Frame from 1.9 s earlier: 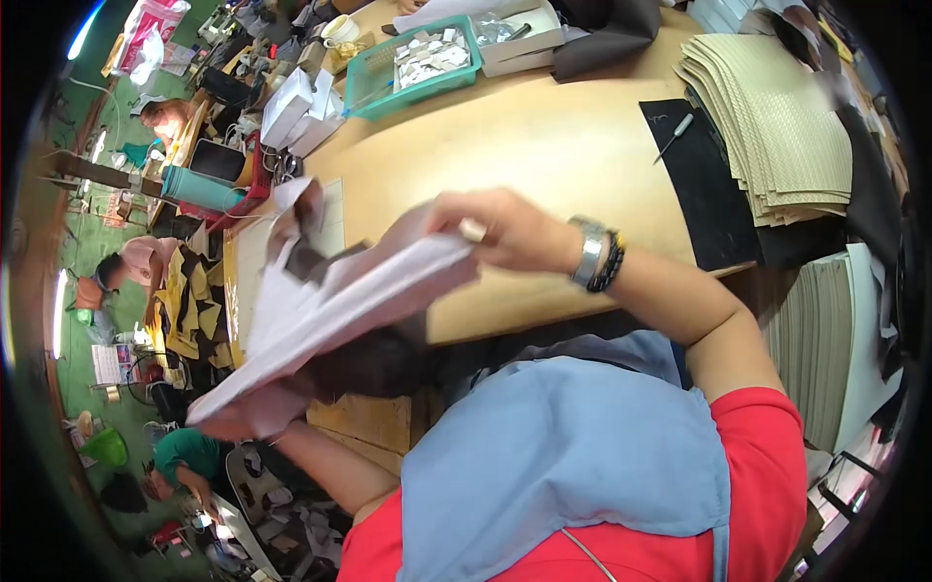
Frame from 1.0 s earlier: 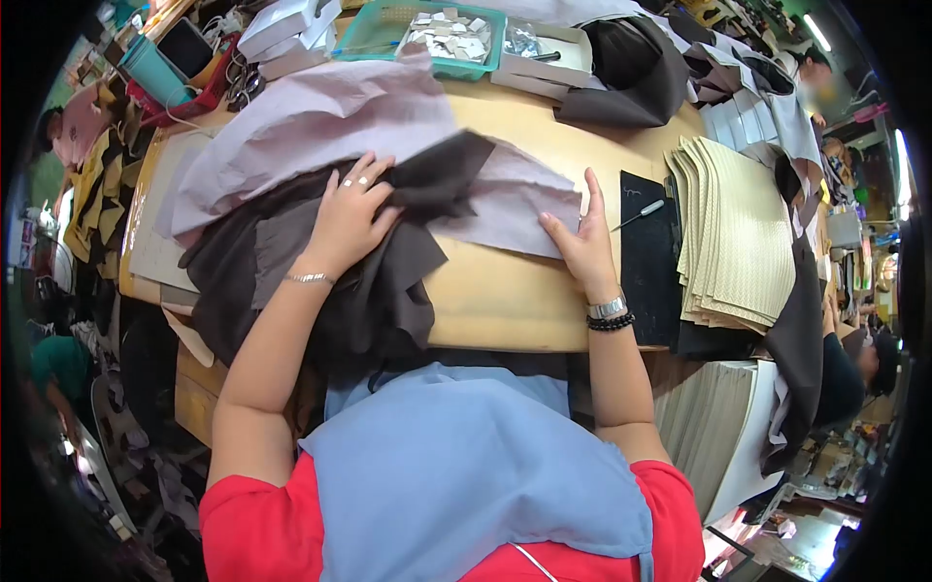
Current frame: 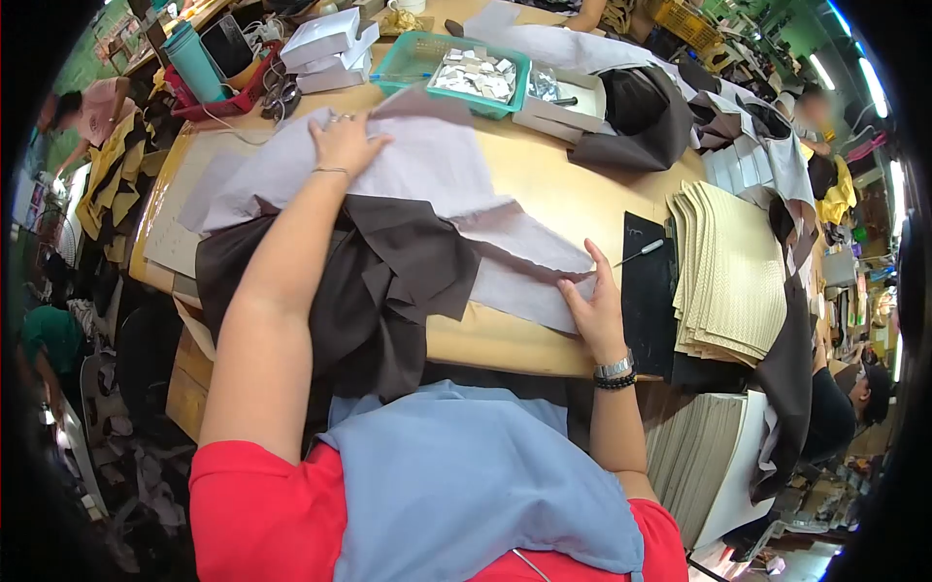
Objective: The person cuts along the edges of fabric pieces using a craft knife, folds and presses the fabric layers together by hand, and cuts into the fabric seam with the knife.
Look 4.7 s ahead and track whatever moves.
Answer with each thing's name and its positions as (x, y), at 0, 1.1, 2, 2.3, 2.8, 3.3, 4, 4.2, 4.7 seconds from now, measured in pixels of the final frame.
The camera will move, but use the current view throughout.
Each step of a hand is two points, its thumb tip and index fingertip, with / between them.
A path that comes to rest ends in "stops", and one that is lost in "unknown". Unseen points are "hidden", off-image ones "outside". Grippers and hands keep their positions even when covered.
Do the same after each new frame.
lilac and dark brown sewn fabric: (382, 226) (387, 227) (407, 223) (392, 215) (407, 236) (408, 239) (395, 230) (397, 235) (390, 230)
grey-handled craft knife: (644, 250) (644, 250) (649, 234) (580, 234) (562, 245) (546, 243) (555, 241) (559, 238) (547, 230)
left hand: (382, 133)/(367, 113) (501, 283)/(512, 240) (517, 246)/(519, 232) (509, 234)/(510, 229) (495, 229)/(497, 219) (492, 228)/(495, 218) (492, 235)/(501, 233) (497, 240)/(506, 235) (506, 240)/(497, 233)
right hand: (564, 283)/(590, 241) (563, 262)/(581, 227) (637, 238)/(638, 249) (563, 231)/(563, 226) (535, 244)/(539, 237) (522, 243)/(527, 236) (535, 241)/(541, 236) stops

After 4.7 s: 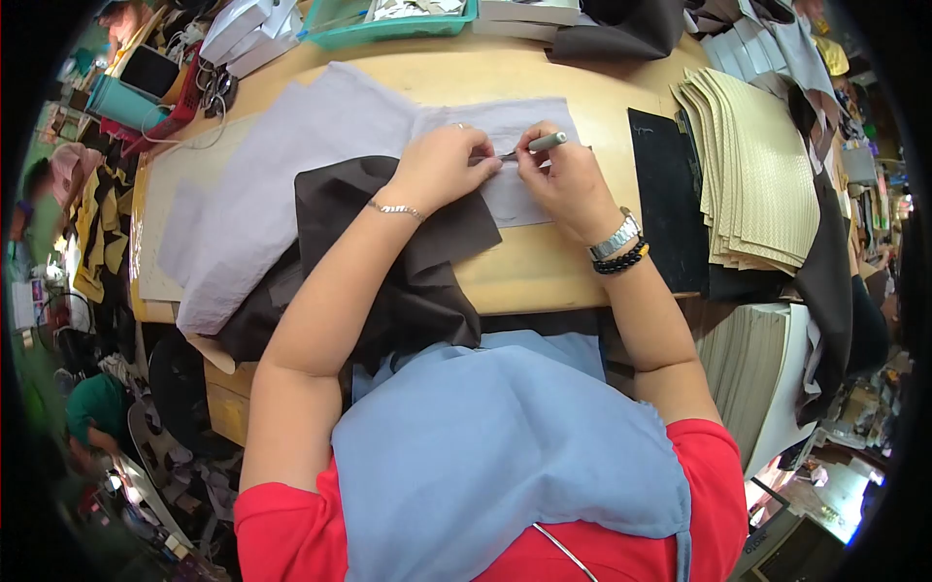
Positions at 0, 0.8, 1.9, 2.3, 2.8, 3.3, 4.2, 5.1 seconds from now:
lilac and dark brown sewn fabric: (357, 189) (346, 204) (349, 201) (353, 187) (370, 182) (369, 178) (343, 195) (339, 198)
grey-handled craft knife: (536, 145) (579, 130) (619, 121) (660, 136) (622, 139) (631, 138) (535, 157) (534, 159)
left hand: (493, 165)/(482, 159) (490, 169)/(480, 159) (490, 171)/(478, 160) (549, 153)/(531, 146) (558, 146)/(551, 145) (555, 145)/(546, 145) (447, 215)/(440, 204) (454, 173)/(443, 168)
right hand: (521, 157)/(527, 146) (572, 143)/(575, 137) (611, 129)/(618, 123) (636, 135)/(640, 128) (594, 144)/(599, 139) (610, 148)/(617, 137) (500, 166)/(502, 157) (502, 165)/(503, 157)

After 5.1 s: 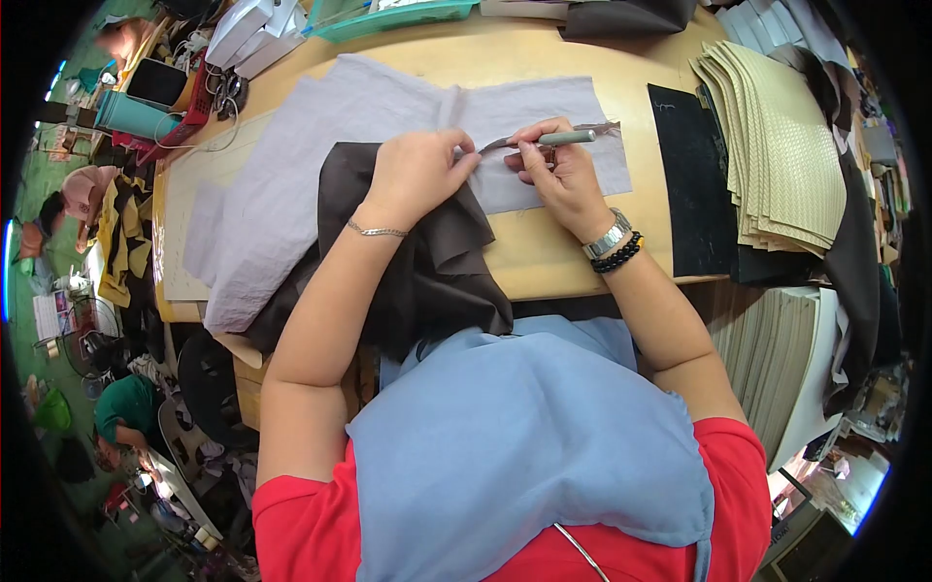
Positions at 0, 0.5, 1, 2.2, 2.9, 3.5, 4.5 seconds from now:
lilac and dark brown sewn fabric: (357, 189) (379, 205) (385, 208) (374, 208) (399, 200) (395, 178) (369, 196)
grey-handled craft knife: (553, 140) (541, 147) (530, 149) (537, 134) (588, 144) (689, 124) (689, 124)
left hand: (473, 158)/(462, 153) (466, 153)/(458, 153) (467, 150)/(455, 156) (458, 182)/(467, 156) (509, 161)/(492, 153) (422, 139)/(410, 123) (426, 153)/(417, 137)
right hand: (521, 147)/(522, 139) (512, 155)/(511, 145) (505, 158)/(505, 152) (516, 144)/(518, 145) (558, 145)/(562, 142) (604, 150)/(611, 135) (479, 206)/(494, 197)

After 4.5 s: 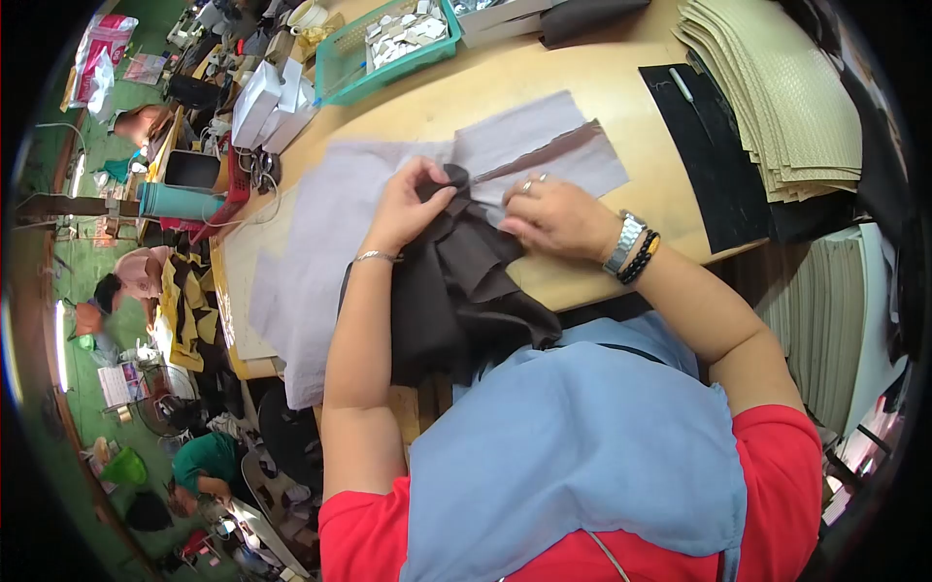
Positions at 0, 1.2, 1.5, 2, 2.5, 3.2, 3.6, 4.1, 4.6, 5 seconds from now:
lilac and dark brown sewn fabric: (408, 240) (425, 230) (413, 238) (405, 236) (395, 238) (407, 228) (400, 225) stops
left hand: (451, 191)/(440, 178) (522, 152)/(527, 149) (498, 137)/(508, 120) (513, 145)/(520, 137) (515, 144)/(510, 146) (517, 144)/(503, 147) (515, 144)/(505, 148) (515, 142)/(505, 146) (517, 149)/(508, 152) (509, 155)/(503, 157)
right hand: (505, 230)/(518, 218) (556, 181)/(536, 147) (554, 178)/(548, 154) (550, 176)/(546, 152) (551, 177)/(536, 147) (552, 176)/(529, 145) (551, 173)/(527, 141) (549, 171)/(523, 144) (547, 169)/(531, 140) (565, 205)/(569, 187)

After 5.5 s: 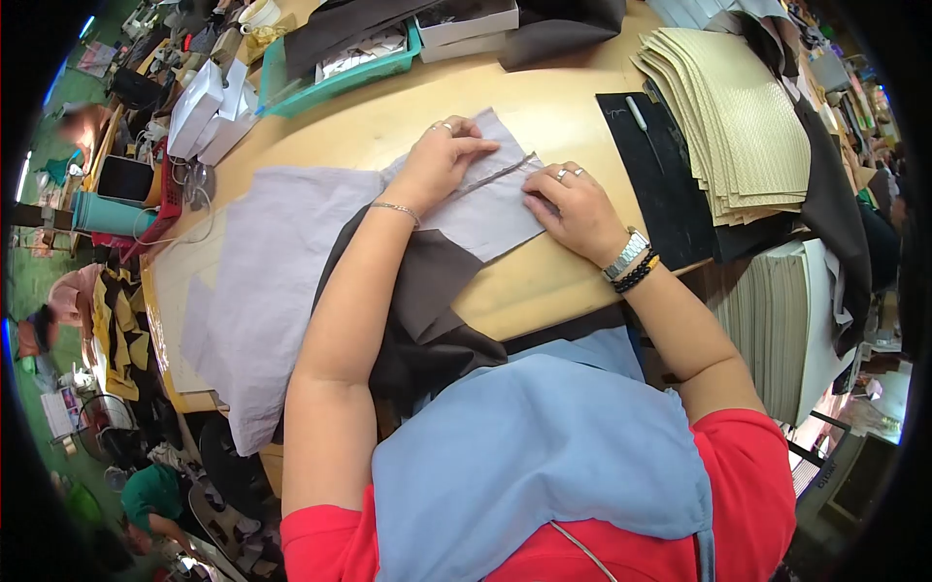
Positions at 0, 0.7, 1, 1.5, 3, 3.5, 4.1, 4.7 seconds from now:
lilac and dark brown sewn fabric: (364, 255) (368, 246) (369, 248) (369, 245) (367, 250) (352, 257) (354, 260) (338, 266)
left hand: (473, 156)/(493, 149) (498, 166)/(488, 145) (495, 165)/(487, 144) (495, 165)/(487, 143) (487, 228)/(472, 197) (455, 199)/(443, 197) (457, 185)/(444, 188) (429, 215)/(422, 203)
right hand: (531, 201)/(532, 189) (532, 200)/(517, 164) (531, 198)/(515, 162) (531, 197)/(519, 169) (522, 200)/(509, 173) (514, 204)/(487, 181) (505, 213)/(477, 193) (488, 211)/(461, 193)

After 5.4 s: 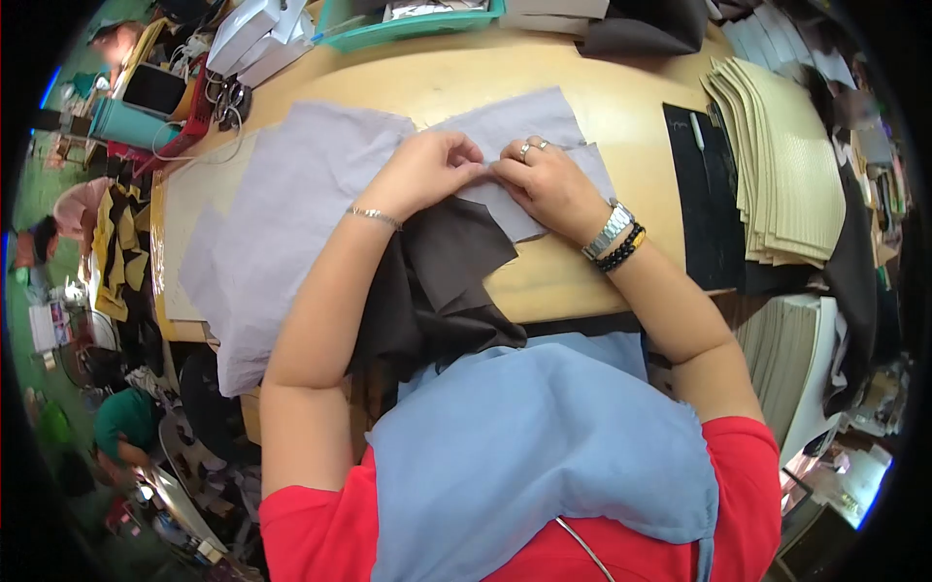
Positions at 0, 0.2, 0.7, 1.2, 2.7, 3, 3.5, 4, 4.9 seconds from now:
lilac and dark brown sewn fabric: (379, 218) (366, 220) (354, 228) (352, 231) (374, 223) (370, 220) (369, 220) (369, 232) (365, 247)
left hand: (480, 168)/(474, 159) (481, 174)/(473, 164) (460, 182)/(460, 171) (472, 170)/(470, 161) (463, 190)/(482, 175) (458, 194)/(485, 178) (440, 199)/(466, 184) (515, 249)/(510, 224) (471, 197)/(463, 180)
right hand: (504, 181)/(501, 175) (502, 182)/(498, 176) (513, 195)/(487, 181) (510, 195)/(488, 182) (535, 190)/(510, 166) (539, 191)/(515, 169) (605, 170)/(579, 149) (607, 167)/(599, 162) (506, 185)/(493, 176)

